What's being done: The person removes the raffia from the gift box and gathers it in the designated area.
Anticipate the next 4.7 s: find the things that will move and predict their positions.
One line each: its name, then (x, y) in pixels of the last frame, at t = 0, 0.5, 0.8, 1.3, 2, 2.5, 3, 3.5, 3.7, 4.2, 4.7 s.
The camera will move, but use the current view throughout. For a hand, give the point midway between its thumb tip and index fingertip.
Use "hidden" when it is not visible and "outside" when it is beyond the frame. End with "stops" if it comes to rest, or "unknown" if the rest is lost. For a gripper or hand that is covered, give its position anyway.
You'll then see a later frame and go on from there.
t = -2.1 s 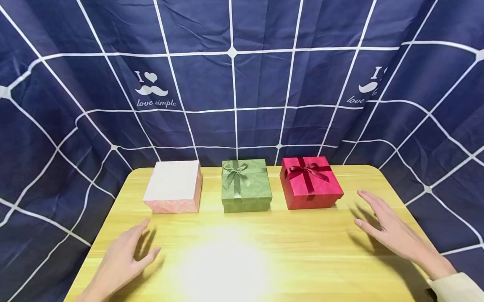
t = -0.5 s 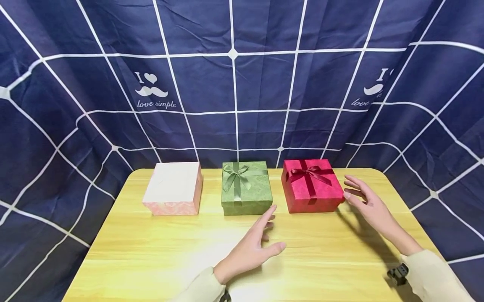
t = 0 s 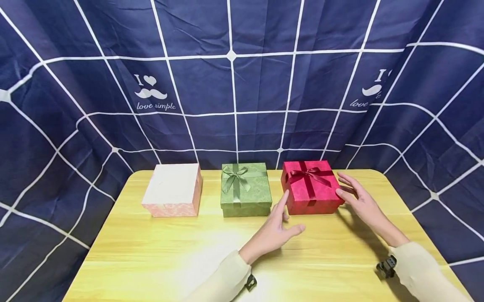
red gift box lid with ribbon: (312, 181) (312, 181) (312, 181) (313, 181) (314, 180) (315, 178) (318, 176) (321, 176) (320, 178) (322, 182) (322, 186)
left hand: (305, 208) (303, 187) (305, 181) (300, 177) (299, 174) (301, 173) (303, 170) (303, 166) (301, 167) (301, 171) (304, 181)
right hand: (346, 182) (342, 178) (338, 176) (338, 174) (340, 173) (342, 171) (346, 169) (352, 167) (354, 166) (355, 173) unknown

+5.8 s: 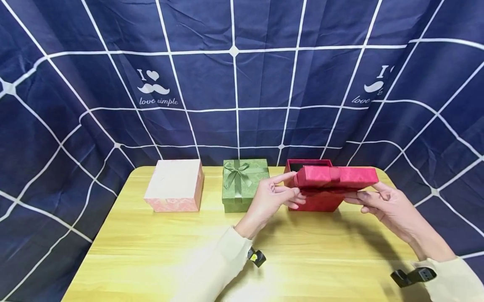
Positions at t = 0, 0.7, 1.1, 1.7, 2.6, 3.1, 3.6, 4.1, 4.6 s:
red gift box lid with ribbon: (335, 179) (334, 191) (331, 196) (326, 205) (326, 218) (327, 225) (327, 230) (325, 235) (324, 235)
left hand: (308, 182) (305, 187) (307, 193) (309, 208) (309, 216) (311, 222) (310, 229) (309, 232) (308, 232)
right hand: (366, 188) (374, 188) (374, 193) (365, 207) (362, 218) (363, 224) (361, 228) (357, 232) (355, 232)

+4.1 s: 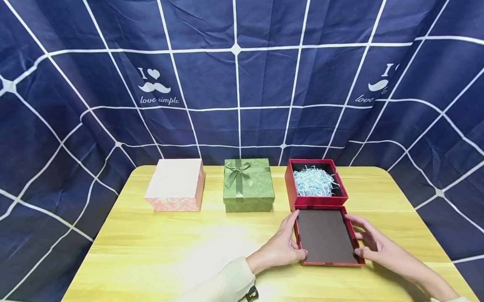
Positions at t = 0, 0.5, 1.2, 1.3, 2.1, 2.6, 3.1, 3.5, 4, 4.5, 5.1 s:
bunch of light blue raffia: (313, 182) (313, 182) (313, 182) (313, 182) (313, 182) (313, 182) (313, 182) (313, 182) (313, 182) (308, 177) (306, 175)
left hand: (311, 232) (310, 233) (311, 233) (311, 233) (305, 215) (308, 198) (308, 186) (314, 182) (314, 178) stops
right hand: (360, 233) (358, 233) (356, 231) (356, 230) (359, 221) (362, 199) (355, 180) (338, 166) (320, 171) (311, 178) (304, 181)

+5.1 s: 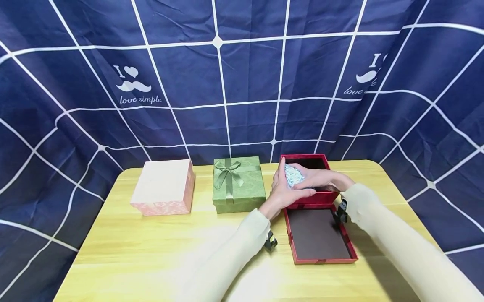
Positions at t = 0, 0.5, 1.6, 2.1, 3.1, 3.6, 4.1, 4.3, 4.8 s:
bunch of light blue raffia: (294, 176) (294, 176) (306, 168) (317, 161) (359, 152) (368, 157) (359, 167) (354, 169) (349, 170)
right hand: (296, 177) (296, 179) (311, 161) (322, 154) (364, 143) (374, 150) (366, 160) (359, 161) (357, 159)

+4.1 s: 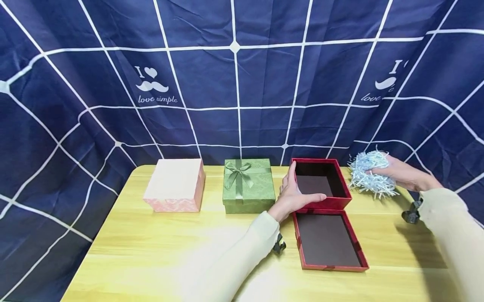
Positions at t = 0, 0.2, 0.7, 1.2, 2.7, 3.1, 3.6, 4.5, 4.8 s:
bunch of light blue raffia: (372, 173) (366, 175) (361, 175) stops
left hand: (318, 177) (318, 177) (318, 177) (318, 177) (314, 168) (311, 165) (294, 162) (245, 170) (232, 175)
right hand: (379, 166) (372, 167) (369, 165) (371, 164) (377, 162) (380, 163) (368, 166) (323, 172) (309, 173)

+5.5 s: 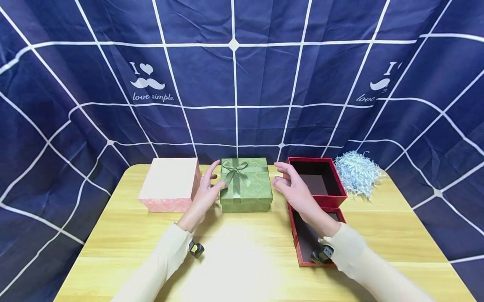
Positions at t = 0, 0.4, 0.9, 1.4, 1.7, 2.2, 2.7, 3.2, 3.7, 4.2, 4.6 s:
left hand: (229, 173) (230, 173) (232, 173) (232, 173) (231, 172) (232, 171) (231, 169) (231, 167) (226, 162) (224, 167) (226, 174)

